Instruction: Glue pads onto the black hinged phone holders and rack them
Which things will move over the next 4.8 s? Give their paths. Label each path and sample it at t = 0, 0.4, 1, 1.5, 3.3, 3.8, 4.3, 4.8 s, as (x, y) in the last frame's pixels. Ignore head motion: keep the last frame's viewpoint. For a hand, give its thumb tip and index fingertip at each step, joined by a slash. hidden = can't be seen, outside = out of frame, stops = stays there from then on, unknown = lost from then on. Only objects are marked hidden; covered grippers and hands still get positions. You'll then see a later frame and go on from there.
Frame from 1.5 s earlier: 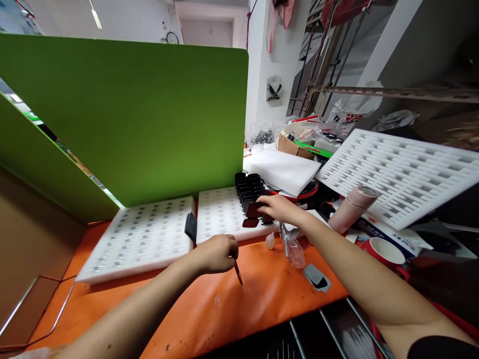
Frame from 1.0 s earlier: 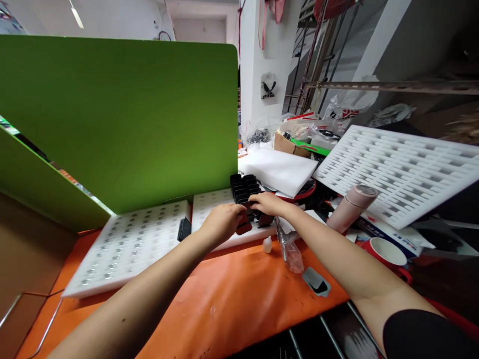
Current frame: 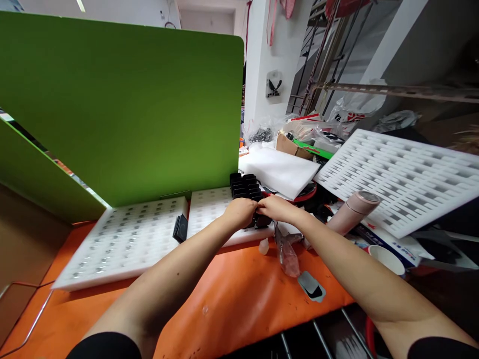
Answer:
black hinged phone holder: (252, 221) (257, 222) (252, 225) (241, 221) stops
white foam rack with black holders: (221, 210) (221, 210) (221, 210) (221, 210) hidden hidden (196, 237) (196, 237)
empty white foam rack: (279, 171) (279, 171) (279, 171) (279, 171) (279, 171) (281, 166) (291, 186) (78, 240)
left hand: (255, 212)/(256, 211) (253, 218)/(256, 219) (248, 226)/(255, 213) (197, 333)/(201, 304) unknown
right hand: (256, 210)/(257, 213) (258, 214)/(258, 217) (237, 298)/(225, 282) (227, 319)/(222, 301) (281, 249)/(286, 240) (295, 173)/(298, 176) (298, 262)/(296, 245) (204, 280)/(208, 268)

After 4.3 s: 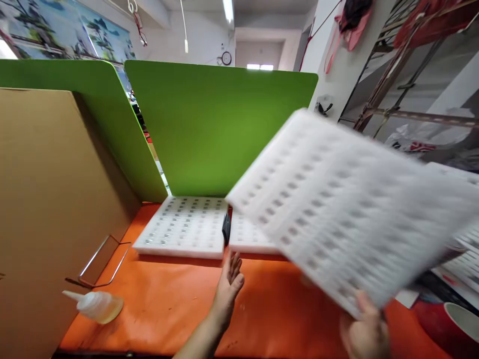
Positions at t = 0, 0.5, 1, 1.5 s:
white foam rack with black holders: (251, 235) (251, 235) (270, 226) (268, 221)
empty white foam rack: (348, 209) (160, 215) (162, 222) (162, 222)
left hand: (242, 274)/(234, 251) (154, 242)/(152, 240) (243, 249)/(240, 236) (236, 238)/(231, 225)
right hand: (358, 288)/(350, 272) (254, 277)/(251, 268) (288, 243)/(278, 243) (284, 230)/(280, 233)

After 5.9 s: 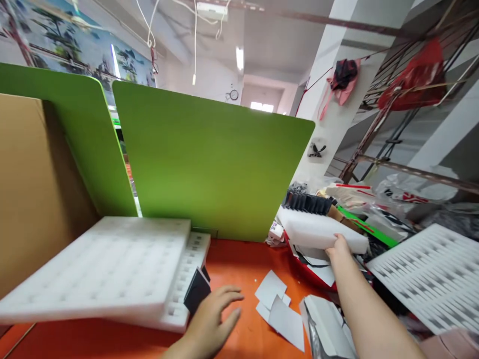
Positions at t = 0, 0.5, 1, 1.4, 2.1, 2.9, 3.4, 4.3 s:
stack of black adhesive pad sheets: (197, 291) (197, 291) (197, 291) (197, 291) (206, 309) outside outside outside
white backing papers: (278, 307) (278, 307) (278, 307) (278, 307) (278, 307) (278, 307) (276, 322) (260, 306)
left hand: (239, 312)/(246, 303) (176, 325)/(184, 307) (185, 327)/(188, 300) outside/(183, 336) outside/(167, 339) outside outside outside

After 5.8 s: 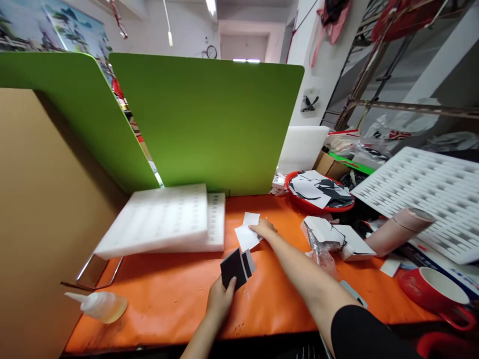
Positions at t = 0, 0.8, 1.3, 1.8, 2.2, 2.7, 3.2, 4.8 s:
empty white foam rack: (157, 218) (157, 218) (157, 218) (157, 218) (157, 218) (157, 218) hidden (276, 210)
white backing papers: (248, 231) (302, 215) (341, 219) (331, 219) (332, 227) (338, 234) stops
right hand: (248, 225)/(256, 223) (305, 212)/(301, 205) (343, 220)/(339, 220) (333, 220)/(327, 217) (333, 222)/(331, 220) (288, 210)/(287, 207) unknown

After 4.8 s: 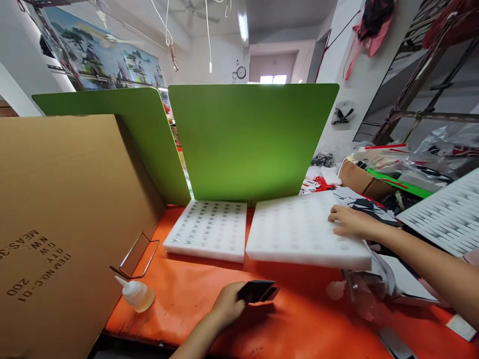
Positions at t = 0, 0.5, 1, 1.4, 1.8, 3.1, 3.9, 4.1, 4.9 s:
empty white foam rack: (303, 229) (295, 232) (290, 238) (291, 233) (294, 236) hidden (288, 236) stops
stack of black adhesive pad sheets: (257, 291) (242, 299) stops
large flattened cardboard box: (67, 229) (67, 229) (67, 229) (67, 229) (67, 229) (67, 229) outside outside outside
left hand: (250, 295)/(253, 291) (238, 303)/(234, 285) (214, 307)/(216, 284) (225, 299)/(230, 289) (226, 256)/(231, 245) (234, 257)/(235, 243) (22, 325)/(1, 320) (26, 327)/(9, 320) (10, 342)/outside
right hand: (336, 229)/(330, 228) (324, 237)/(318, 234) (323, 238)/(318, 238) (324, 237)/(319, 234) (326, 238)/(321, 235) unknown

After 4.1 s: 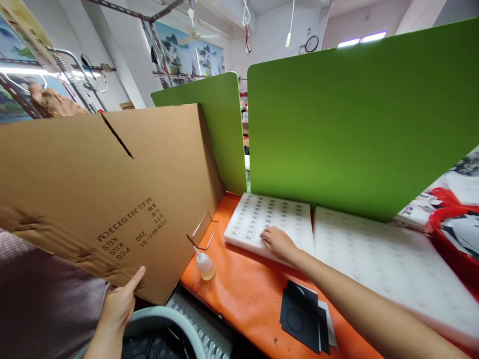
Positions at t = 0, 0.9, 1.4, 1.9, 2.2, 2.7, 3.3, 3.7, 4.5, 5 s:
stack of black adhesive pad sheets: (303, 316) (303, 316) (303, 316) (303, 316) (303, 316) (303, 316) (306, 315) (311, 316) (314, 325) (314, 325)
large flattened cardboard box: (127, 199) (133, 199) (131, 203) (200, 195) stops
left hand: (147, 265)/(139, 255) (140, 271)/(133, 257) (136, 274)/(132, 261) (112, 285)/(98, 270) (235, 317)/(231, 301) outside/(361, 347) (298, 322)/(296, 305) (308, 325)/(298, 298) (266, 313)/(267, 307) outside
right hand: (263, 240)/(260, 241) (237, 251)/(227, 241) (257, 274)/(245, 258) (287, 299)/(276, 279) (339, 339)/(330, 330) outside/(368, 353) outside/(347, 351) (321, 306)/(318, 293) (340, 329)/(331, 319) outside

